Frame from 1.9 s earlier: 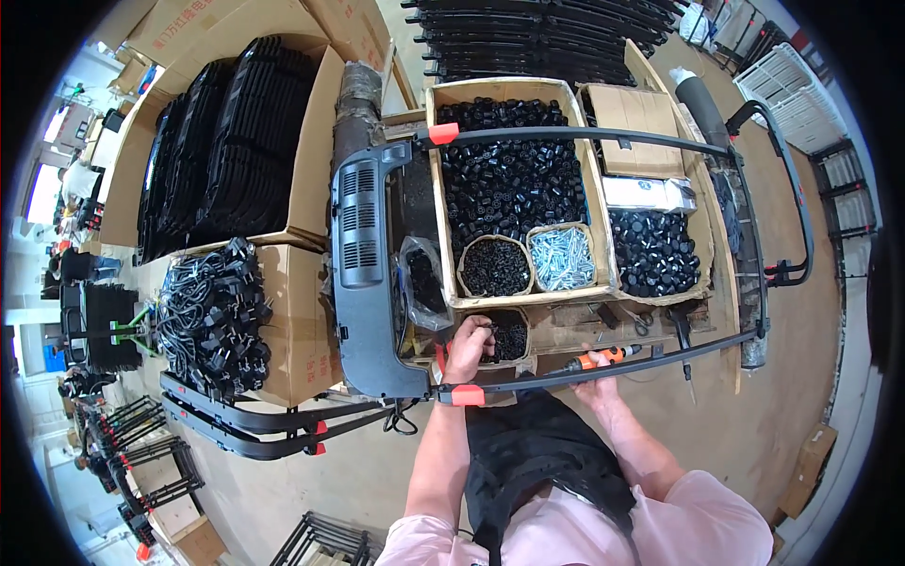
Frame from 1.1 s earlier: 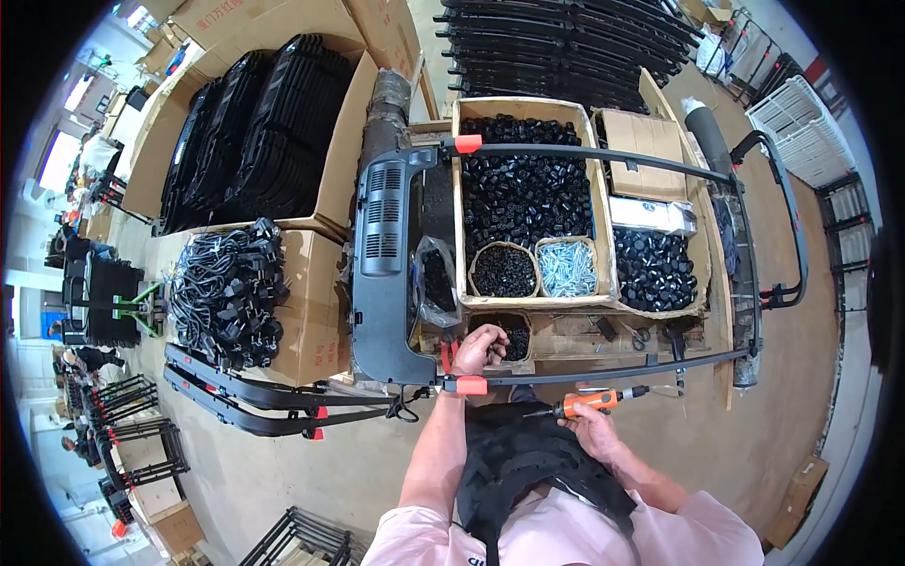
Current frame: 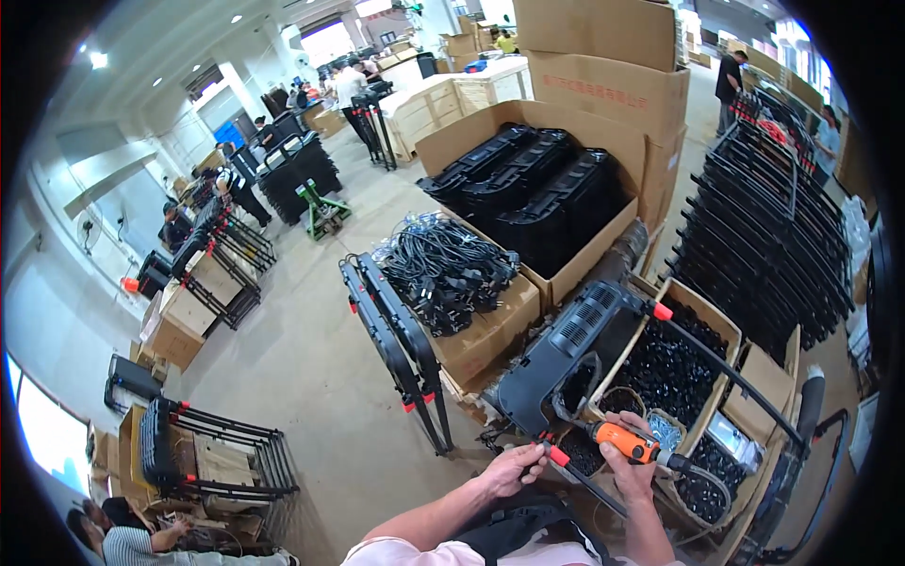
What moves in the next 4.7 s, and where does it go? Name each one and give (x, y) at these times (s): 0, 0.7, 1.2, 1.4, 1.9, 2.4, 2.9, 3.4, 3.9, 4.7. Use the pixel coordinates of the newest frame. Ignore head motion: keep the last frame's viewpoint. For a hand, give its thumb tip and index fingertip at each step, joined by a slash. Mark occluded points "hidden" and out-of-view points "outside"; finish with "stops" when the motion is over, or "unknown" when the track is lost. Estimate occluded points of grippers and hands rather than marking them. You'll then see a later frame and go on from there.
orange pneumatic screwdriver: (629, 443) (606, 361) (596, 335) (604, 322) (605, 322) (588, 324) (569, 322) (571, 320) (594, 339) (609, 462)
left hand: (540, 447)/(549, 452) (560, 351)/(569, 357) (561, 342)/(571, 347) (544, 347)/(554, 346) (547, 358)/(544, 347) (545, 357)/(546, 344) (546, 356)/(546, 348) (543, 386)/(554, 389) (545, 386)/(555, 396) (549, 437)/(556, 445)
right hand: (604, 448)/(622, 418) (581, 364)/(604, 340) (574, 339)/(594, 318) (582, 326)/(603, 306) (583, 326)/(603, 306) (568, 330)/(583, 309) (552, 329)/(561, 310) (554, 328)/(560, 313) (569, 344)/(585, 320) (586, 466)/(605, 440)

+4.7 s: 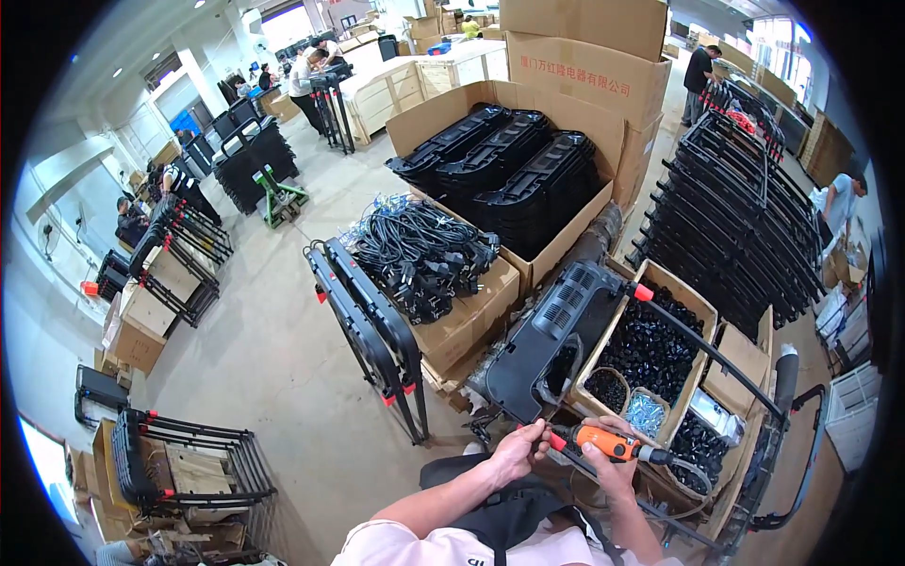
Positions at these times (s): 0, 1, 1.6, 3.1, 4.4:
orange pneumatic screwdriver: (608, 443) (572, 444) (550, 436) (548, 418) (524, 408)
left hand: (540, 421)/(547, 429) (525, 438)/(536, 445) (521, 436)/(529, 442) (508, 408)/(518, 411) (496, 416)/(508, 423)
right hand: (586, 448)/(602, 421) (550, 445)/(563, 419) (533, 441)/(537, 419) (526, 426)/(537, 398) (509, 414)/(512, 391)

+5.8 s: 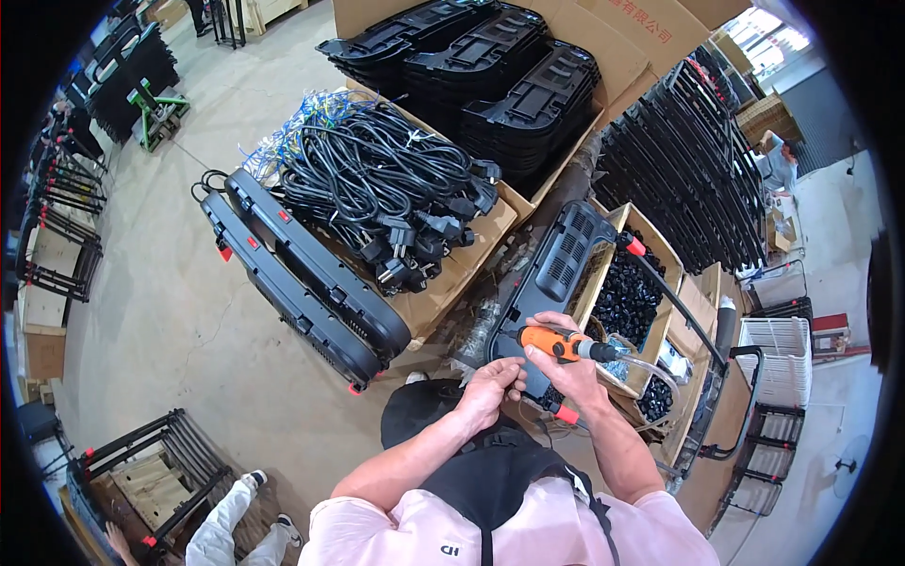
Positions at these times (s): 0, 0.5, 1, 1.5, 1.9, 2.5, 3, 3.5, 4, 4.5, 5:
orange pneumatic screwdriver: (554, 342) (548, 340) (589, 347) (666, 309) (677, 244) (653, 223) (651, 224) (669, 241) (666, 234) (641, 202) (632, 197)
left hand: (515, 363)/(524, 361) (493, 358)/(505, 362) (501, 327)/(513, 337) (585, 291)/(598, 302) (595, 323)/(605, 331) (600, 288)/(605, 292) (599, 255)/(607, 267) (590, 232)/(601, 239) (594, 229)/(609, 232) (594, 259)/(607, 266) (597, 265)/(606, 267)
right hand: (530, 352)/(539, 321) (523, 350)/(527, 325) (562, 355)/(573, 320) (648, 313)/(657, 287) (662, 246)/(668, 226) (639, 230)/(640, 218) (636, 230)/(637, 217) (655, 244)/(658, 223) (652, 236)/(656, 216) (627, 207)/(630, 189) (618, 205)/(619, 193)

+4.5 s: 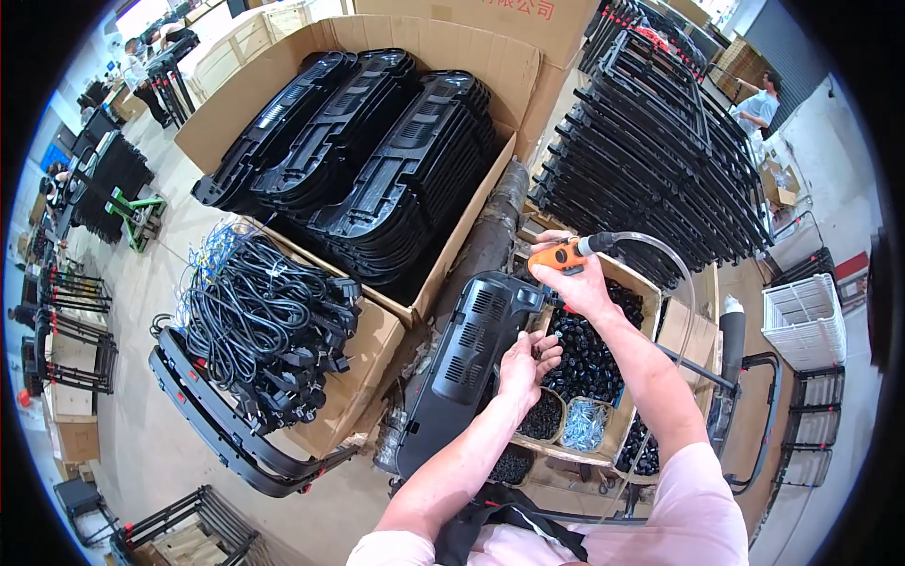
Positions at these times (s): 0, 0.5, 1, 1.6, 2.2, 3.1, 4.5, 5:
orange pneumatic screwdriver: (559, 256) (545, 254) (544, 254) (551, 290) (533, 286) (499, 272) (670, 442) (655, 459)
left hand: (522, 332)/(543, 334) (524, 341)/(538, 339) (514, 338)/(525, 337) (479, 307)/(491, 307) (474, 301)/(488, 300) (523, 401)/(538, 404) (538, 454)/(529, 453) (563, 310)/(568, 286)
right hand: (537, 271)/(541, 242) (525, 272)/(526, 253) (523, 272)/(524, 254) (525, 308)/(528, 268) (506, 302)/(511, 264) (477, 292)/(481, 270) (658, 444)/(669, 421) (644, 458)/(653, 439)

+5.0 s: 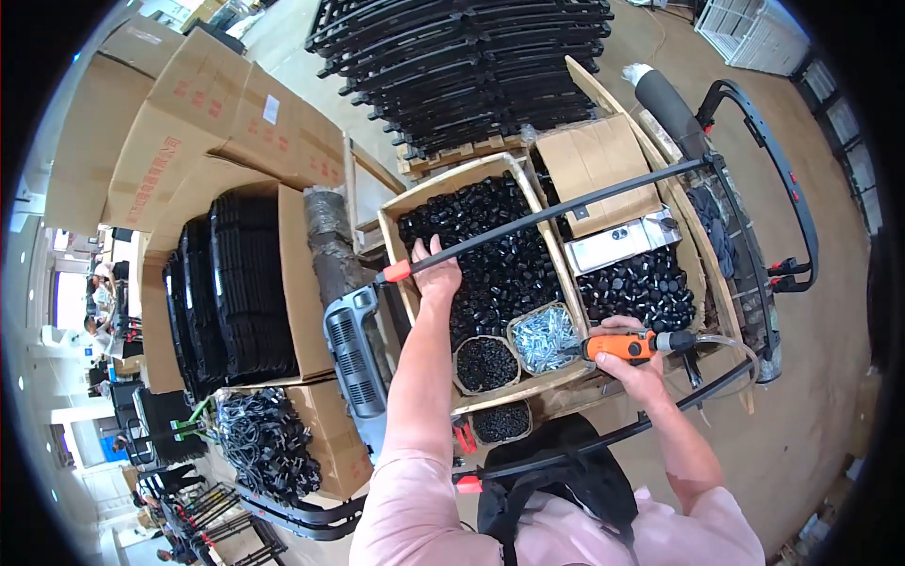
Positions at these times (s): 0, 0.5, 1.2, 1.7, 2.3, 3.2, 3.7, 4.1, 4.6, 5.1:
orange pneumatic screwdriver: (622, 345) (596, 320) (528, 290) stops
silver bolt: hidden hidden hidden hidden hidden hidden (468, 414) (454, 430) (417, 444) hidden
left hand: (447, 253)/(430, 232) (461, 263)/(454, 257) (452, 383)/(469, 377) (454, 412)/(467, 402) (468, 407)/(478, 398) (459, 417)/(469, 407) (463, 419)/(472, 407) (452, 434)/(465, 428) (427, 437)/(441, 440) (399, 466)/(402, 452)
right hand: (598, 357)/(605, 321) (571, 332)/(579, 299) (544, 334)/(550, 315) (552, 323)/(556, 314) (547, 319)/(549, 313) (539, 322)/(543, 314) (482, 407)/(480, 400) (459, 429)/(457, 424) (431, 452)/(421, 439) (389, 444)/(381, 433)

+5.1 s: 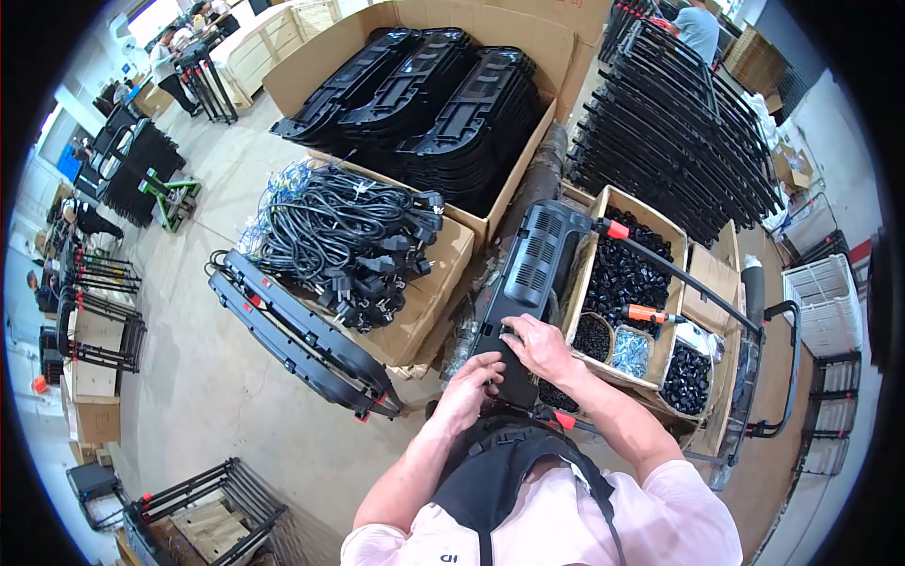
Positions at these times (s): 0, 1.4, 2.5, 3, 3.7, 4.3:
left hand: (492, 369)/(499, 358) (524, 322)/(535, 324) (528, 344)/(541, 349) (541, 349)/(550, 354) (586, 319)/(590, 330) (575, 319)/(583, 325)
right hand: (508, 340)/(509, 325) (539, 299)/(533, 293) (518, 240)/(519, 230) (553, 264)/(555, 256) (584, 344)/(581, 342) (592, 335)/(591, 328)

